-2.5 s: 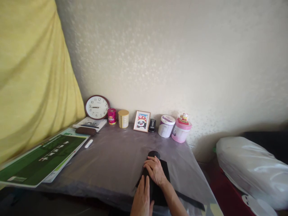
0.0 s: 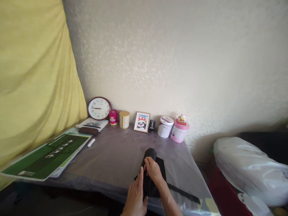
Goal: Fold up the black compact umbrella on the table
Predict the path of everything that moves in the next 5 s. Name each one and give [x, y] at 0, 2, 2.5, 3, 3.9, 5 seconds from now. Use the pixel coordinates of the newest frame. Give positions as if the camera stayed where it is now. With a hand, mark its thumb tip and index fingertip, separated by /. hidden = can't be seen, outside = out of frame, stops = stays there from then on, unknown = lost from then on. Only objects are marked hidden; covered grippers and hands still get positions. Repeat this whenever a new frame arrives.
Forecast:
black compact umbrella: [150, 173] [158, 171] [152, 174] [157, 177] [154, 177] [155, 175]
left hand: [142, 199]/[140, 170] [148, 187]/[145, 188] [147, 194]/[148, 185] [148, 201]/[144, 180] [148, 202]/[144, 179] [148, 196]/[146, 175]

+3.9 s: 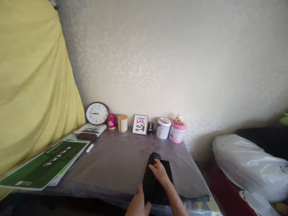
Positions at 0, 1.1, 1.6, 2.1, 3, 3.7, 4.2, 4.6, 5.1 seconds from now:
left hand: [148, 205]/[143, 182] [148, 199]/[146, 178] [146, 208]/[145, 178] [147, 204]/[145, 177] [143, 208]/[144, 179] [141, 203]/[144, 178] stops
right hand: [151, 165]/[152, 160] [147, 170]/[143, 171] [150, 156]/[146, 157] [170, 169]/[169, 169] [149, 166]/[151, 160] [146, 169]/[143, 168] [146, 170]/[143, 169] [148, 160]/[144, 161] [168, 158]/[165, 158]

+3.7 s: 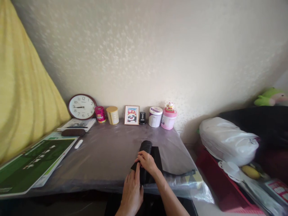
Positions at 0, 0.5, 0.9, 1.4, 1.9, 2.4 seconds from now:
right hand: [139, 156]/[137, 155] [140, 157]/[136, 157] [141, 147]/[138, 149] [161, 144]/[158, 144] [153, 152]/[154, 147] [147, 151]/[149, 145]

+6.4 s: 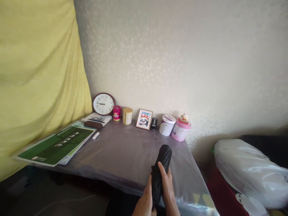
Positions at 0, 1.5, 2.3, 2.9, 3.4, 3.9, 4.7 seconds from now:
black compact umbrella: [161, 171] [159, 174] [154, 167] [154, 167] [154, 167] [152, 169] [153, 169]
right hand: [160, 163]/[159, 163] [161, 166]/[157, 167] [156, 165]/[162, 159] [159, 171]/[159, 170] [152, 164]/[152, 164] [159, 157]/[158, 156] [173, 171]/[171, 168]

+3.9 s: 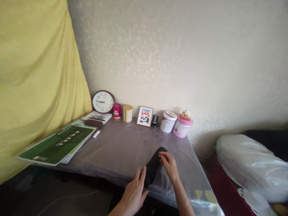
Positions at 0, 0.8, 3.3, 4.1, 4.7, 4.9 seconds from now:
black compact umbrella: [153, 166] [155, 167] [157, 161] [164, 168] stops
right hand: [161, 155]/[159, 153] [176, 168]/[173, 165] [175, 174]/[175, 177] [173, 155]/[172, 155] [164, 148]/[163, 147] [155, 151]/[156, 149]

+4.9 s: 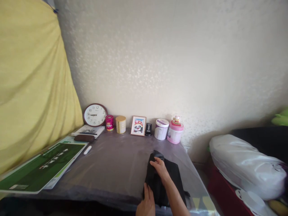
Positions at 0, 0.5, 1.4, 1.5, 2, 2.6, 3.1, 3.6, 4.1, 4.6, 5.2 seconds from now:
left hand: [146, 210]/[151, 186] [154, 205]/[155, 183] [147, 196]/[153, 180] [146, 198]/[152, 180] [148, 212]/[151, 179] outside/[151, 179] [150, 211]/[149, 183] [153, 201]/[151, 184] [149, 208]/[151, 178] [145, 212]/[149, 177] [145, 206]/[148, 176]
right hand: [149, 161]/[150, 158] [147, 164]/[145, 163] [152, 156]/[149, 158] [153, 154]/[151, 156] [181, 170]/[179, 171] [162, 164]/[160, 165] [150, 163]/[151, 165] [146, 166]/[143, 167] [147, 168]/[144, 170] [155, 153]/[152, 153] [176, 167]/[174, 173]

